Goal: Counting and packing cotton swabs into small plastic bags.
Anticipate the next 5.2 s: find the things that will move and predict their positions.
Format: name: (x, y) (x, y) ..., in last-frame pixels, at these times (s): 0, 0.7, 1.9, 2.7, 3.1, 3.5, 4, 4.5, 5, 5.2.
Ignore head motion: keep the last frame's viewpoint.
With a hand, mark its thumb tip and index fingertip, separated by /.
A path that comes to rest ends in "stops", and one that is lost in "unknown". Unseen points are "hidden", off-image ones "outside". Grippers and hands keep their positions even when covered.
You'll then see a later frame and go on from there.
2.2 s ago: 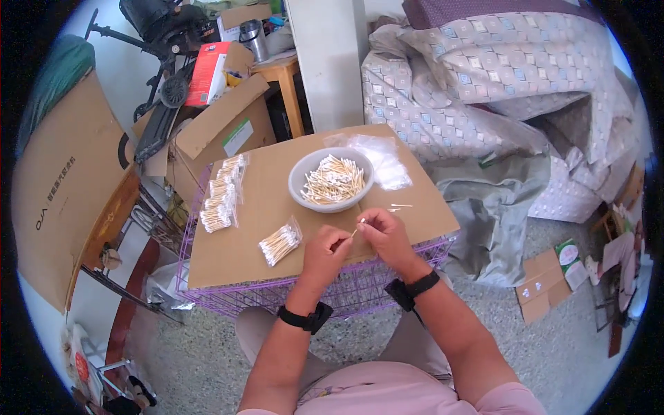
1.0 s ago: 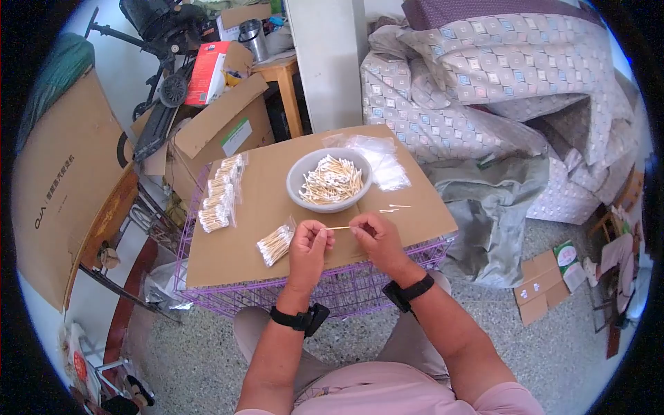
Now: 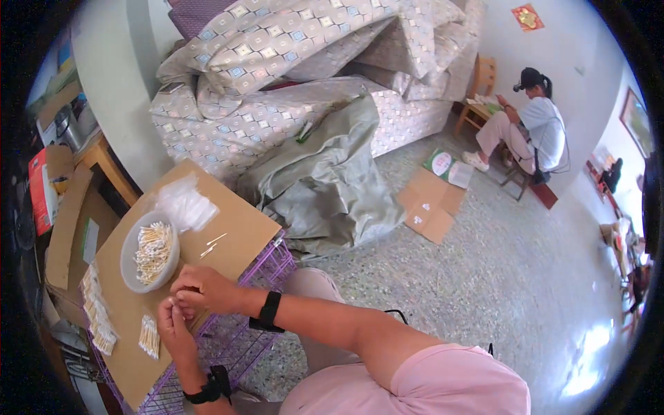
wooden cotton swab: (176, 303) (186, 310) (192, 305) (184, 304) (167, 309) (164, 313) (172, 311) stops
wooden cotton swab: hidden hidden hidden (157, 258) (188, 285) (184, 295) (187, 291) (197, 289) (189, 296) (190, 296)
left hand: (174, 304)/(179, 299) (184, 311)/(191, 300) (193, 308)/(193, 296) (183, 304)/(189, 295) (171, 296)/(171, 287) (164, 300)/(173, 292) (179, 296)/(180, 291) (203, 296)/(199, 293) (183, 298)/(185, 294) (181, 300)/(184, 297)
right hand: (182, 298)/(178, 292) (192, 280)/(187, 276) (162, 253)/(157, 250) (160, 262)/(160, 259) (199, 292)/(200, 289) (201, 294)/(202, 290) (200, 289)/(202, 287) (200, 290)/(201, 286) (197, 299)/(197, 293) (197, 297)/(196, 293)

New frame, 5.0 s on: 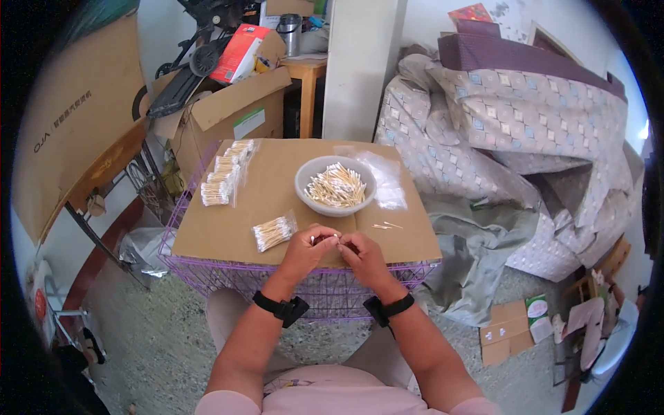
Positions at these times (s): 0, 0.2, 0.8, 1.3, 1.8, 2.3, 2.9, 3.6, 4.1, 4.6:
right hand: (342, 247)/(344, 244) (344, 247)/(345, 243) (353, 242)/(356, 237) (346, 245)/(348, 241) (343, 247)/(343, 243) (344, 244)/(344, 239) (347, 245)/(348, 240) (344, 248)/(347, 244) stops

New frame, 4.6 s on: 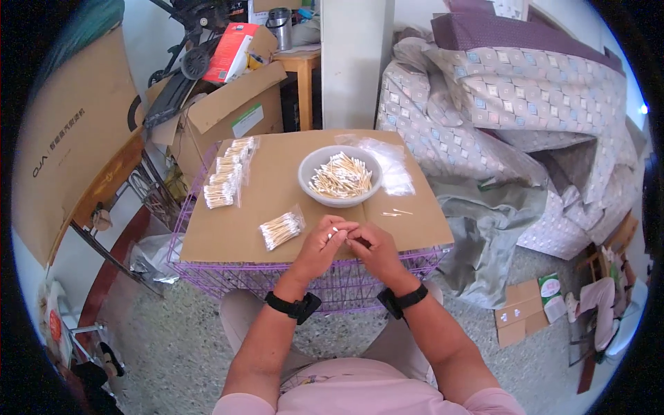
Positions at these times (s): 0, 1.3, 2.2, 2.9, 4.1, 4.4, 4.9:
wooden cotton swab: (329, 237) (324, 230) (316, 231) (310, 231) (318, 234) stops
wooden cotton swab: hidden hidden (359, 184) (345, 227) (349, 235) (359, 229) (355, 228)
left hand: (344, 232)/(353, 226) (335, 223)/(347, 220) (335, 222)/(341, 217) (334, 224)/(336, 219) (342, 229)/(344, 228) stops
right hand: (350, 243)/(354, 240) (350, 185)/(349, 180) (361, 186)/(364, 185) (357, 234)/(358, 231) (353, 238)/(354, 235) (360, 233)/(360, 229) (362, 232)/(363, 227)

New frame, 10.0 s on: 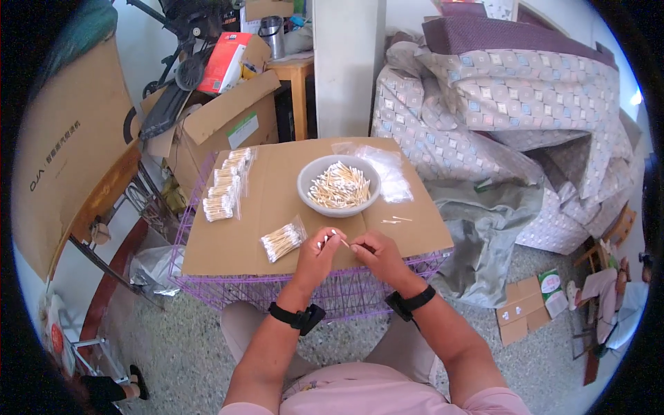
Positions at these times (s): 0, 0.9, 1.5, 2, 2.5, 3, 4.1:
wooden cotton swab: (342, 241) (326, 243) (320, 239) hidden hidden hidden hidden
wooden cotton swab: hidden hidden (337, 177) (357, 224) (352, 234) (349, 235) (342, 236)
left hand: (337, 236)/(341, 237) (324, 235)/(331, 240) (323, 237)/(329, 235) (339, 236)/(342, 234) (339, 241)/(338, 241) (346, 249)/(340, 245) (334, 235)/(336, 231)
right hand: (355, 248)/(355, 245) (344, 206)/(341, 203) (341, 182)/(343, 180) (374, 213)/(372, 214) (358, 232)/(358, 231) (350, 241)/(350, 239) (350, 243)/(351, 241)

